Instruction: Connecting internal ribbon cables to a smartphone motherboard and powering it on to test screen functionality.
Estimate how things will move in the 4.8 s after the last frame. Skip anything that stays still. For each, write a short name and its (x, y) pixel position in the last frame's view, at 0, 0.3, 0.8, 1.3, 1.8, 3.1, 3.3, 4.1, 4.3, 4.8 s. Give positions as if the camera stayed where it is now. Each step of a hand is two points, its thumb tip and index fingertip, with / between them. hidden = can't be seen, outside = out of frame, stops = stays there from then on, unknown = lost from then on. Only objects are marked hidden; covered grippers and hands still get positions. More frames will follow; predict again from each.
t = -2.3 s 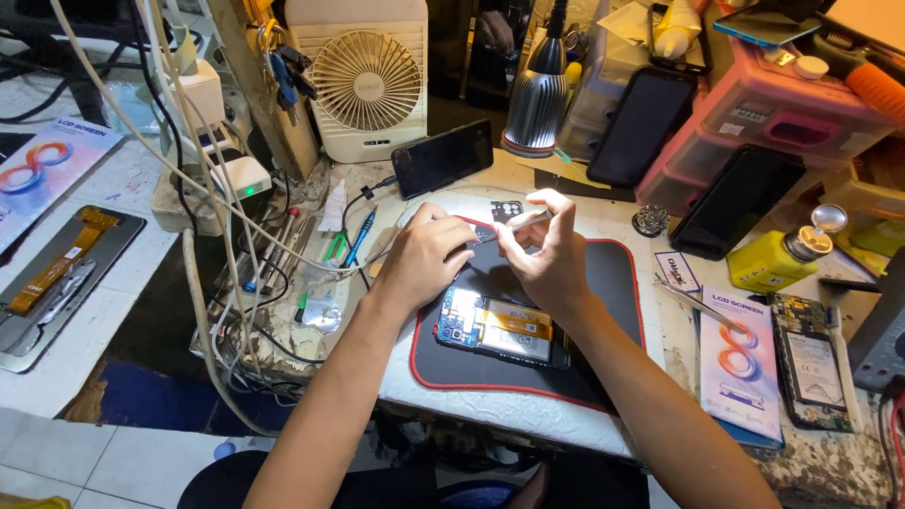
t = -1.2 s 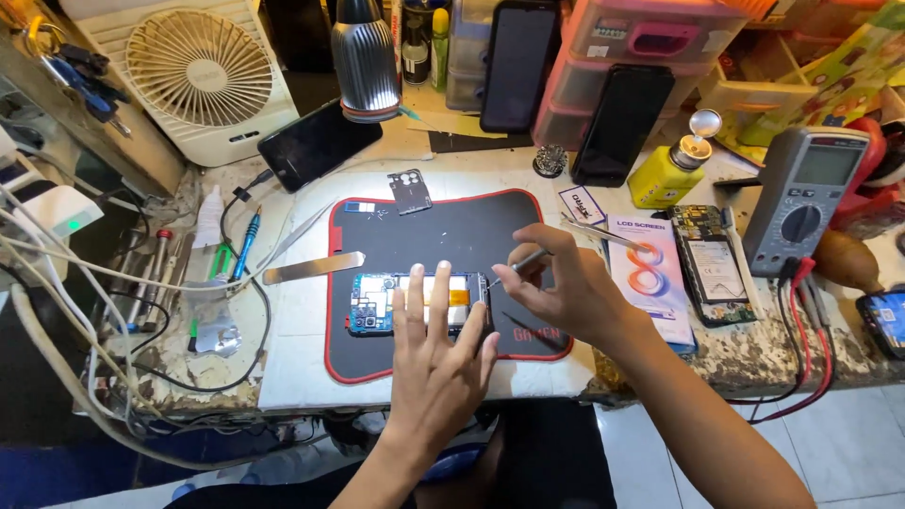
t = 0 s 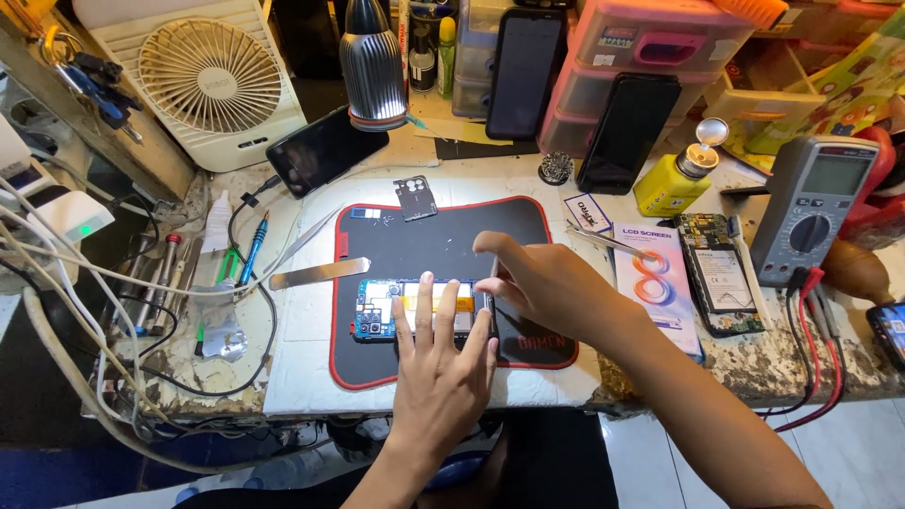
silver precision screwdriver: (493, 271) (488, 272) (497, 270) (491, 271) (492, 267) (385, 193) (388, 194) (499, 249) (497, 252) (493, 255)
left hand: (493, 343)/(488, 307) (493, 342)/(488, 308) (492, 341)/(487, 306) (492, 342)/(487, 307) (491, 341)/(486, 306) (475, 339)/(469, 314) (476, 340)/(470, 315) (433, 289)/(423, 270) (437, 284)/(435, 284) (436, 286)/(434, 286)
right hand: (483, 293)/(483, 255) (481, 292)/(482, 256) (483, 296)/(491, 255) (484, 295)/(493, 259) (481, 299)/(494, 256) (375, 211)/(382, 190) (378, 212)/(383, 186) (468, 263)/(506, 232) (467, 267)/(503, 235) (463, 272)/(499, 240)

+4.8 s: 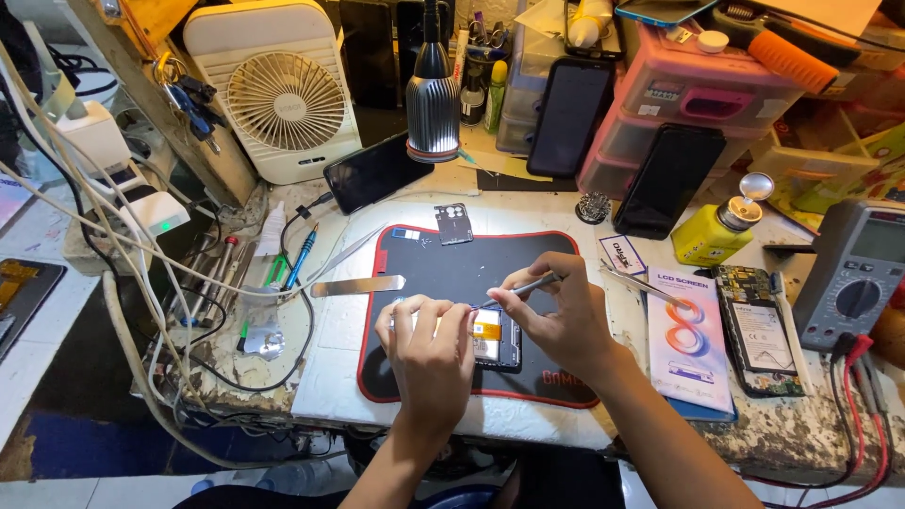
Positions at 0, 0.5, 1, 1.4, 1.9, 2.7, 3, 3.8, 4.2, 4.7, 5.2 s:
silver precision screwdriver: (525, 287) (522, 289) (523, 290) (523, 289) (527, 291) (525, 315) (505, 327) (508, 327) (506, 319) (522, 321) (430, 231)
left hand: (466, 311)/(464, 311) (468, 312)/(465, 312) (469, 312)/(466, 315) (466, 311)/(467, 315) (485, 324)/(477, 318) (512, 382)/(510, 350) (510, 382)/(508, 352) (502, 385)/(504, 355) (500, 386)/(505, 355) (501, 389)/(504, 357) (496, 392)/(497, 360)
right hand: (494, 300)/(532, 273) (492, 304)/(529, 277) (494, 302)/(531, 273) (493, 303)/(529, 274) (501, 310)/(526, 276) (508, 335)/(519, 297) (499, 346)/(501, 312) (501, 349)/(499, 302) (509, 338)/(505, 306) (514, 342)/(523, 312) (424, 242)/(430, 218)

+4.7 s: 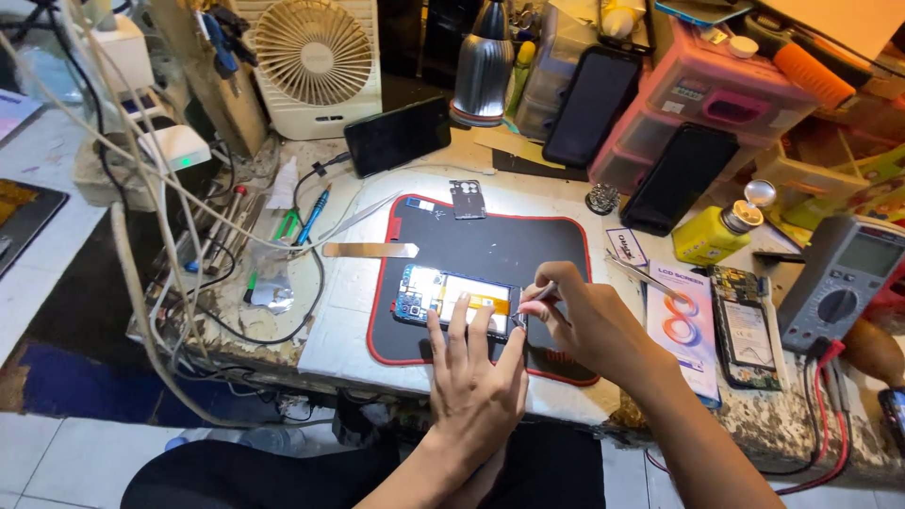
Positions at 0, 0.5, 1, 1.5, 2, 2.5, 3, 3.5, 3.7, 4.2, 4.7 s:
silver precision screwdriver: (539, 296) (452, 201) (465, 198) (549, 230) (554, 237) (543, 245) (548, 241) (547, 240) (544, 242) (540, 244) (548, 248)
left hand: (514, 359)/(521, 327) (510, 360)/(515, 330) (501, 354)/(509, 330) (492, 248)/(480, 231) (480, 237)/(475, 238) (485, 236)/(479, 239) (490, 240)/(485, 242) (488, 241)/(485, 242) (488, 245)/(484, 245) (487, 250)/(481, 250) (481, 246)/(474, 251)
right hand: (528, 316)/(542, 287) (445, 212)/(455, 187) (456, 208)/(478, 190) (528, 235)/(579, 218) (533, 246)/(575, 226) (520, 252)/(558, 228) (523, 249)/(559, 225) (519, 250)/(557, 224) (515, 251)/(553, 224) (516, 255)/(549, 228) (520, 260)/(561, 226)

